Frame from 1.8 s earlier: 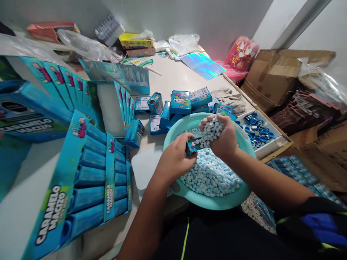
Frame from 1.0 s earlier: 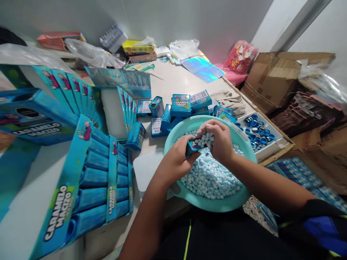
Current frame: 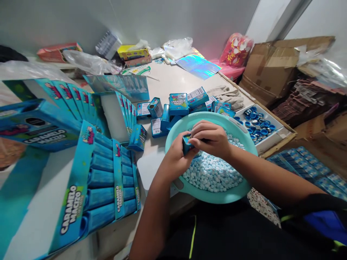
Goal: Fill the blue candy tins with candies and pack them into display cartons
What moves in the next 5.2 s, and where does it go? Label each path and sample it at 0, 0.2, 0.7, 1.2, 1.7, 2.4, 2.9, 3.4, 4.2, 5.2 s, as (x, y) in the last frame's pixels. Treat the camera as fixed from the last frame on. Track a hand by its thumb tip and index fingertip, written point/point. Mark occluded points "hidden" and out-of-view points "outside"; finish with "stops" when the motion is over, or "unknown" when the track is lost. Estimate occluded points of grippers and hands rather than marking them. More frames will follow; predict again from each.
blue candy tin: (188, 144) (189, 143) (189, 139) (179, 137) (181, 137) (194, 142) (196, 148) (198, 144) (193, 141) (195, 140)
handful of blue and white candies: hidden hidden hidden hidden hidden (216, 127) (208, 133) (205, 133) hidden hidden
left hand: (199, 146)/(194, 134) (198, 145)/(192, 133) (195, 143)/(187, 131) (185, 143)/(173, 128) (187, 143)/(177, 127) (198, 149)/(195, 133) (202, 152)/(199, 136) (201, 150)/(197, 135) (197, 146)/(192, 132) (197, 145)/(191, 132)
right hand: (189, 142)/(192, 147) (191, 139)/(195, 144) (204, 124)/(200, 107) (190, 166)/(188, 148) (196, 179)/(189, 163) (203, 130)/(206, 124) (203, 125)/(207, 121) (204, 123)/(205, 128) (200, 133)/(198, 135) (205, 129)/(200, 129)

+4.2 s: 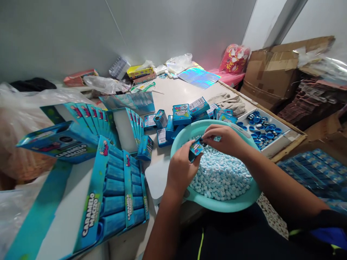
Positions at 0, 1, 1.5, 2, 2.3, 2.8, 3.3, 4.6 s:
blue candy tin: (196, 149) (198, 148) (147, 171) (161, 176) (161, 176) (156, 170) (153, 165) (170, 160)
left hand: (201, 154)/(195, 140) (201, 153)/(194, 140) (150, 166)/(133, 154) (154, 171)/(149, 161) (143, 181)/(136, 175) (160, 172)/(146, 160) (161, 170)/(133, 165) (191, 210)/(186, 201)
right hand: (203, 141)/(201, 143) (208, 136)/(203, 137) (192, 143)/(191, 146) unknown

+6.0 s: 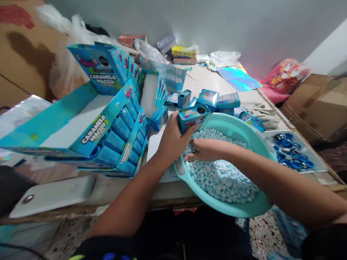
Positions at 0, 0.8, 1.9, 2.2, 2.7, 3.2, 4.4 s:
blue candy tin: (193, 118) (212, 131) (212, 127) (212, 126) (209, 123) (201, 118) (202, 119)
handful of blue and white candies: hidden (234, 113) (228, 109) (226, 111) (220, 114) hidden hidden
left hand: (195, 126)/(186, 115) (214, 139)/(214, 123) (216, 138)/(214, 120) (216, 136)/(214, 120) (215, 132)/(210, 116) (210, 124)/(202, 110) (208, 126)/(204, 110)

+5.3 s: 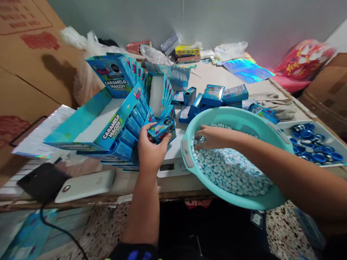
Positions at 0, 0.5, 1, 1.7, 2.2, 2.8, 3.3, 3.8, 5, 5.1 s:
blue candy tin: (162, 130) (168, 135) (168, 135) (185, 132) (184, 120) (172, 130) (171, 133) (171, 133) (178, 124) (177, 121)
left hand: (171, 134)/(157, 125) (164, 133)/(153, 123) (163, 132)/(156, 124) (178, 136)/(183, 118) (182, 133)/(195, 125) (177, 136)/(169, 121) (165, 126)/(159, 113) (160, 122)/(151, 115) (176, 136)/(188, 130) (178, 136)/(189, 131)
right hand: (195, 148)/(196, 141) (202, 143)/(201, 143) (201, 131)/(200, 133) (204, 134)/(202, 135) unknown

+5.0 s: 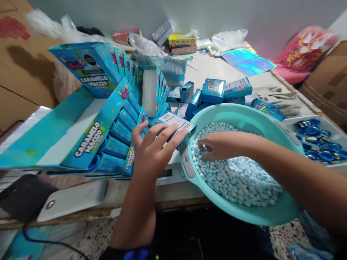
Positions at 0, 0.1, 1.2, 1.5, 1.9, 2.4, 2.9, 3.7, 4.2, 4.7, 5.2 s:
blue candy tin: (175, 128) (174, 125) (167, 140) (167, 140) (167, 140) (168, 129) (174, 127) (174, 128) (170, 140) stops
left hand: (174, 140)/(187, 134) (175, 141)/(188, 136) (171, 136)/(151, 113) (156, 132)/(149, 118) (161, 132)/(152, 117) (170, 137)/(151, 114) (169, 138)/(183, 128) (173, 137)/(168, 120) (167, 146)/(163, 121) (166, 148)/(155, 115) (167, 147)/(157, 118)

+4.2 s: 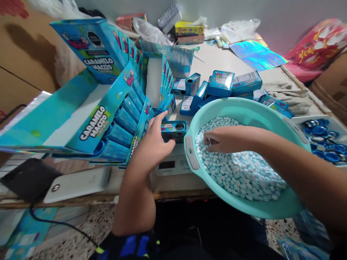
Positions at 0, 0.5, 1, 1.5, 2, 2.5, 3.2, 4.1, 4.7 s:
blue candy tin: (173, 131) (173, 132) (173, 132) (177, 113) (181, 115) (170, 127) (172, 127) (167, 135) outside
left hand: (171, 138)/(167, 112) (169, 140)/(159, 105) (170, 138)/(161, 108) (174, 129)/(185, 114) (179, 126)/(171, 109) (176, 134)/(150, 104) (162, 122)/(148, 99) (183, 129)/(164, 120) (63, 2)/(38, 2)
right hand: (209, 149)/(210, 147) (208, 150)/(210, 148) (209, 150)/(210, 148) (207, 150)/(209, 147) (207, 150)/(209, 147) (207, 149)/(210, 147) (209, 155)/(212, 148) (207, 155)/(208, 148) (208, 160)/(208, 148)

